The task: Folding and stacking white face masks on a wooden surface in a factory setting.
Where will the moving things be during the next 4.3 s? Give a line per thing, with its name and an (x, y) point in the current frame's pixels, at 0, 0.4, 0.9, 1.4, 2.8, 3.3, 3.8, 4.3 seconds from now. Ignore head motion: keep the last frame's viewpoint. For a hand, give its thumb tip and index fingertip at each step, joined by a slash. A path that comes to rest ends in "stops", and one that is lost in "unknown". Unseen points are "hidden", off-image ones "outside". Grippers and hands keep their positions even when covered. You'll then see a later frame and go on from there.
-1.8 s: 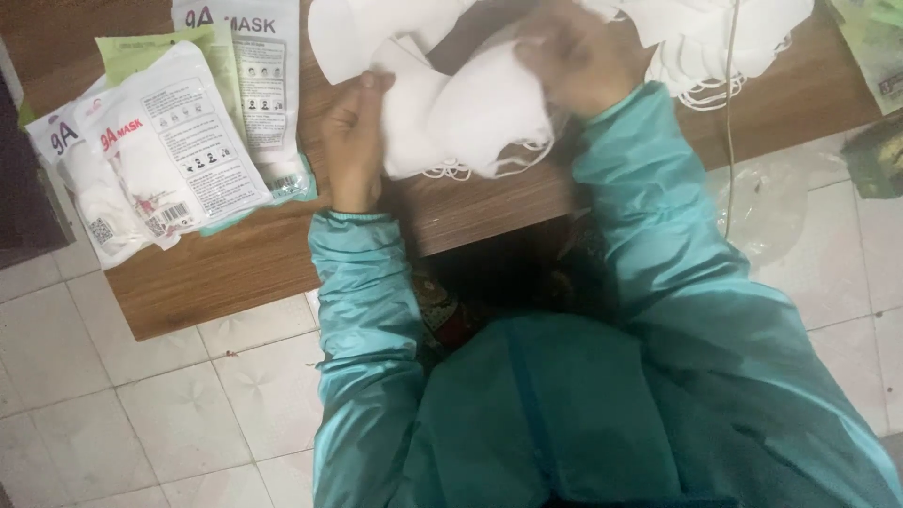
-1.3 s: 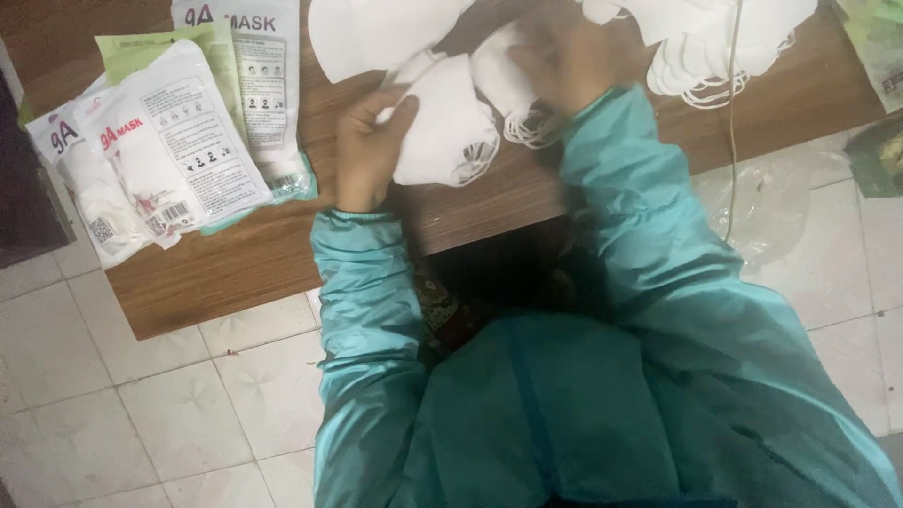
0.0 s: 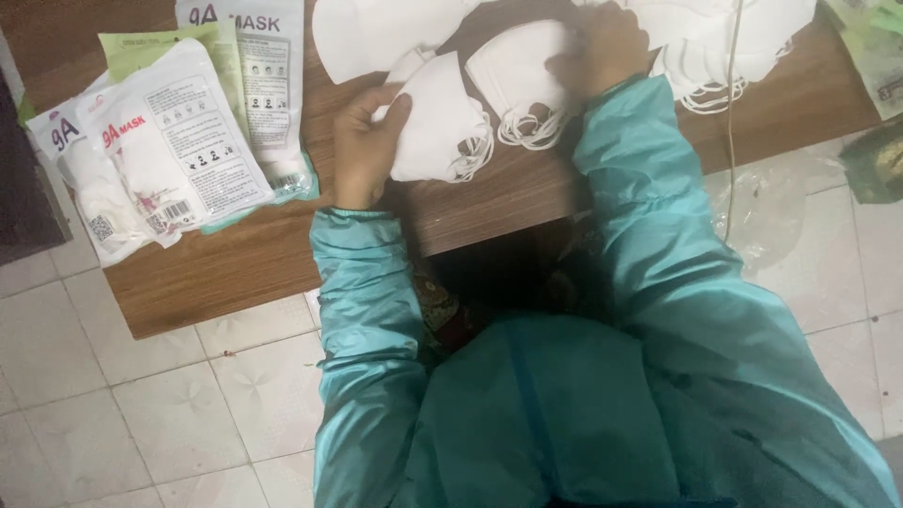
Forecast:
stack of white face masks: (437, 120) (440, 120) (440, 120) (442, 121) (456, 135) (435, 109) (418, 122) (438, 128)
white face mask: (518, 68) (519, 66) (518, 66) (532, 40) (471, 119) (442, 94) (420, 115) (440, 128)
white face mask: hidden hidden hidden hidden hidden (515, 78) (513, 71) (544, 74)
left hand: (407, 99)/(410, 91) (408, 99)/(410, 90) (408, 100)/(410, 91) (403, 100)/(406, 87) (439, 105)/(419, 61) (404, 93)/(404, 72) (383, 100)/(384, 77) (413, 106)/(419, 83)
right hand: (561, 58)/(552, 16) (562, 58)/(561, 22) (558, 59)/(576, 36) (552, 24)/outside (479, 79)/(473, 66) (524, 32)/(521, 16) (534, 54)/(530, 12) (593, 13)/(611, 23)

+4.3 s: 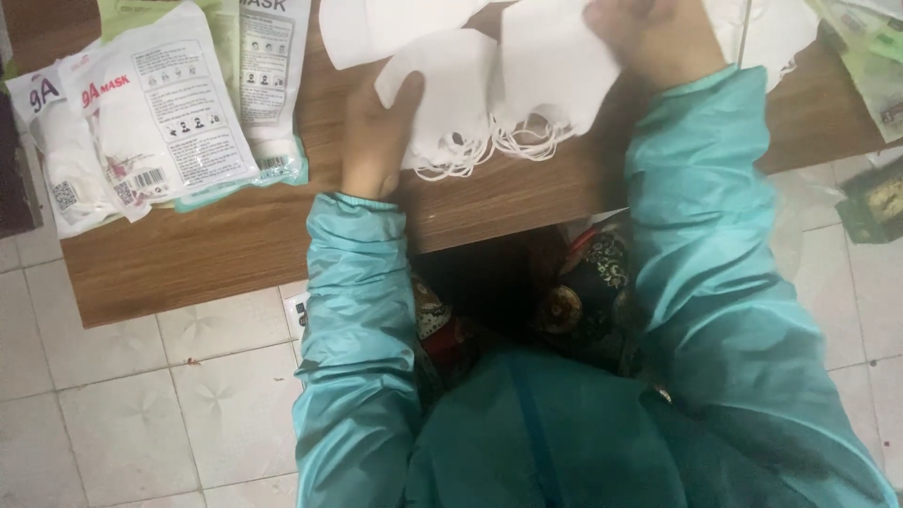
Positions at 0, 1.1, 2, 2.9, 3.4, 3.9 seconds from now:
white face mask: (553, 62) (476, 108) hidden hidden hidden hidden
white face mask: hidden hidden (470, 93) (430, 80) hidden hidden
white face mask: hidden hidden hidden (526, 84) (494, 111) (454, 90)
left hand: (417, 73)/(425, 54) (470, 94)/(469, 70) (437, 86)/(448, 63) (390, 72)/(397, 53) (455, 81)/(456, 72) (418, 69)/(425, 56)
right hand: (605, 4)/(624, 11) (487, 65)/(493, 65) (521, 28)/(512, 38) (534, 40)/(541, 42) (494, 55)/(500, 54) (520, 37)/(513, 25)

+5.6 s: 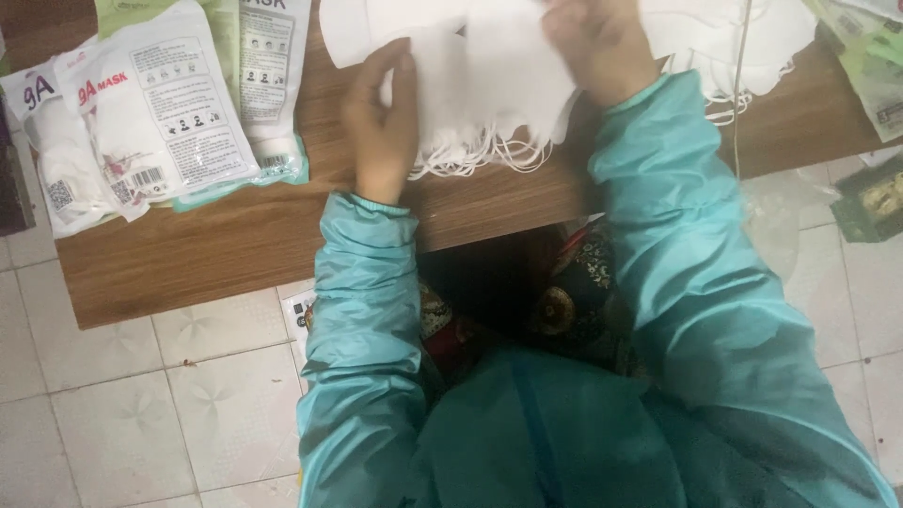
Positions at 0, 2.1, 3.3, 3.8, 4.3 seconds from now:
white face mask: (516, 68) (441, 82) hidden hidden hidden
white face mask: hidden (541, 68) (462, 96) (461, 95) hidden
white face mask: hidden hidden (518, 40) (522, 41) (493, 55)
left hand: (406, 63)/(407, 43) (406, 69)/(408, 45) (423, 75)/(428, 55) (420, 75)/(428, 57) (407, 57)/(426, 50)
right hand: (546, 25)/(552, 39) (550, 46)/outside (546, 82)/(552, 40) (553, 86)/(558, 49) (530, 37)/(524, 50)

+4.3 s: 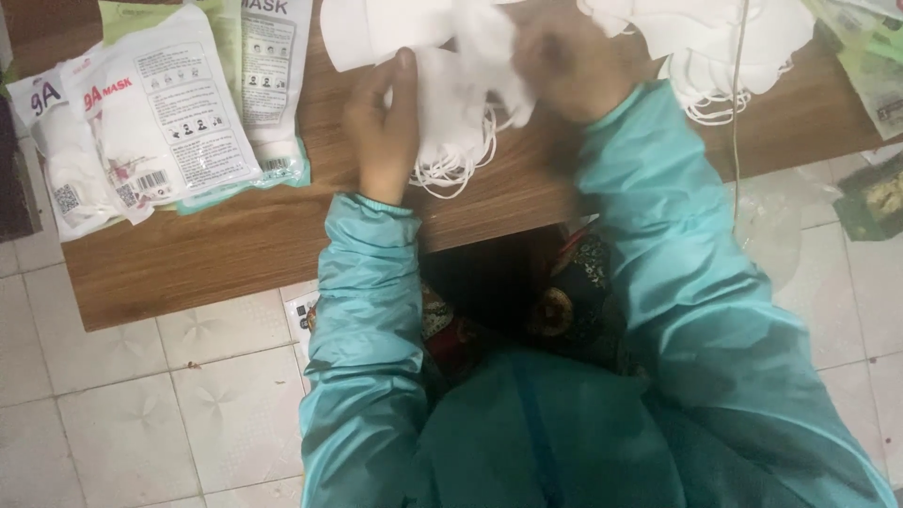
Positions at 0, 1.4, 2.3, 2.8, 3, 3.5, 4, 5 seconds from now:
stack of white face masks: (449, 113) (417, 83) (431, 88) (422, 87) (429, 95) (435, 90) (441, 92) (429, 92)
white face mask: (490, 56) (419, 67) (434, 73) (425, 74) (422, 81) hidden hidden hidden
white face mask: hidden (550, 45) (559, 48) (539, 35) (501, 42) (440, 68) (444, 78) (425, 78)
white face mask: hidden hidden hidden hidden hidden hidden (546, 49) (520, 67)
left hand: (404, 59)/(423, 52) (360, 55)/(370, 47) (387, 58)/(395, 46) (379, 57)/(391, 51) (387, 61)/(401, 52) (386, 57)/(404, 50) (395, 58)/(406, 49) (389, 59)/(406, 61)
right hand: (526, 38)/(520, 52) (549, 79)/(582, 8) (621, 16)/(628, 27) (633, 3)/(610, 24) (512, 77)/(560, 53) (475, 67)/(490, 77) (576, 53)/(590, 33) (554, 16)/(548, 4)

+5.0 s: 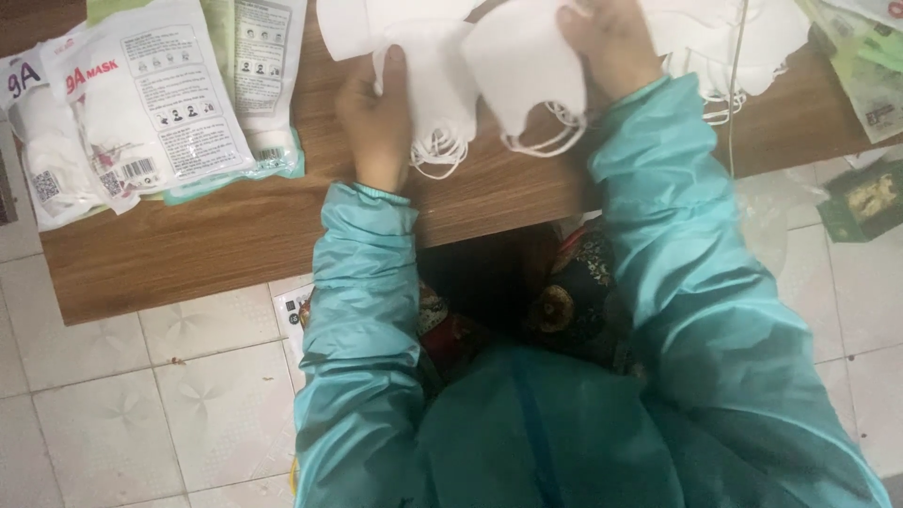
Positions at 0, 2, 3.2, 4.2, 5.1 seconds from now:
stack of white face masks: (435, 85) (455, 95) (454, 90) (454, 83) (448, 81)
white face mask: hidden hidden (494, 51) (460, 50) hidden
left hand: (395, 49)/(412, 53) (418, 73)/(428, 61) (409, 55)/(409, 42) (415, 55)/(417, 45) (399, 53)/(409, 39)
right hand: (562, 12)/outside (536, 75)/(570, 27) (539, 15)/(560, 36) (543, 34)/(551, 39) (562, 54)/(578, 30)

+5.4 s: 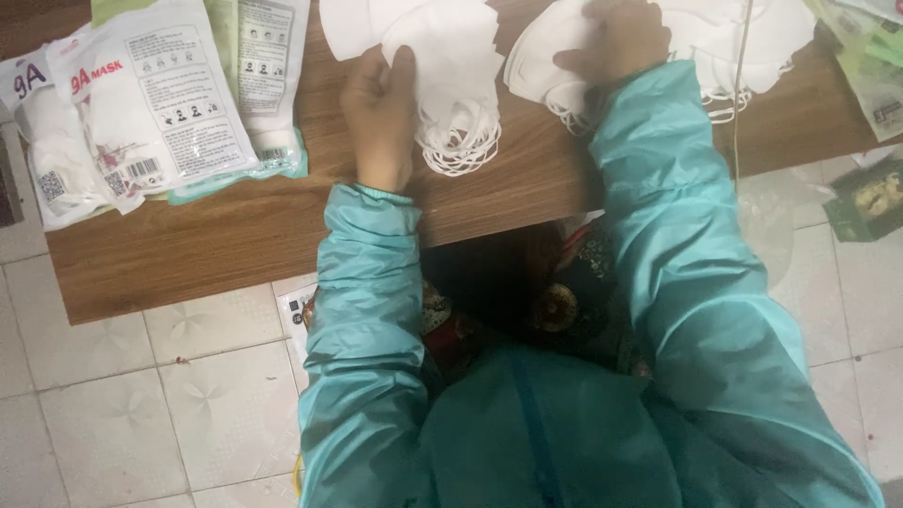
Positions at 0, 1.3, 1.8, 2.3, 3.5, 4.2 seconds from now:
stack of white face masks: (451, 76) (453, 78) (463, 90) stops
white face mask: (547, 51) hidden (479, 64) (463, 63) (452, 68) hidden
white face mask: hidden hidden hidden hidden (539, 40) (466, 61)
left hand: (406, 51)/(418, 40) (406, 54)/(407, 92) (442, 64)/(446, 47) (422, 59)/(427, 39) (417, 60)/(429, 51) (427, 63)/(433, 43)

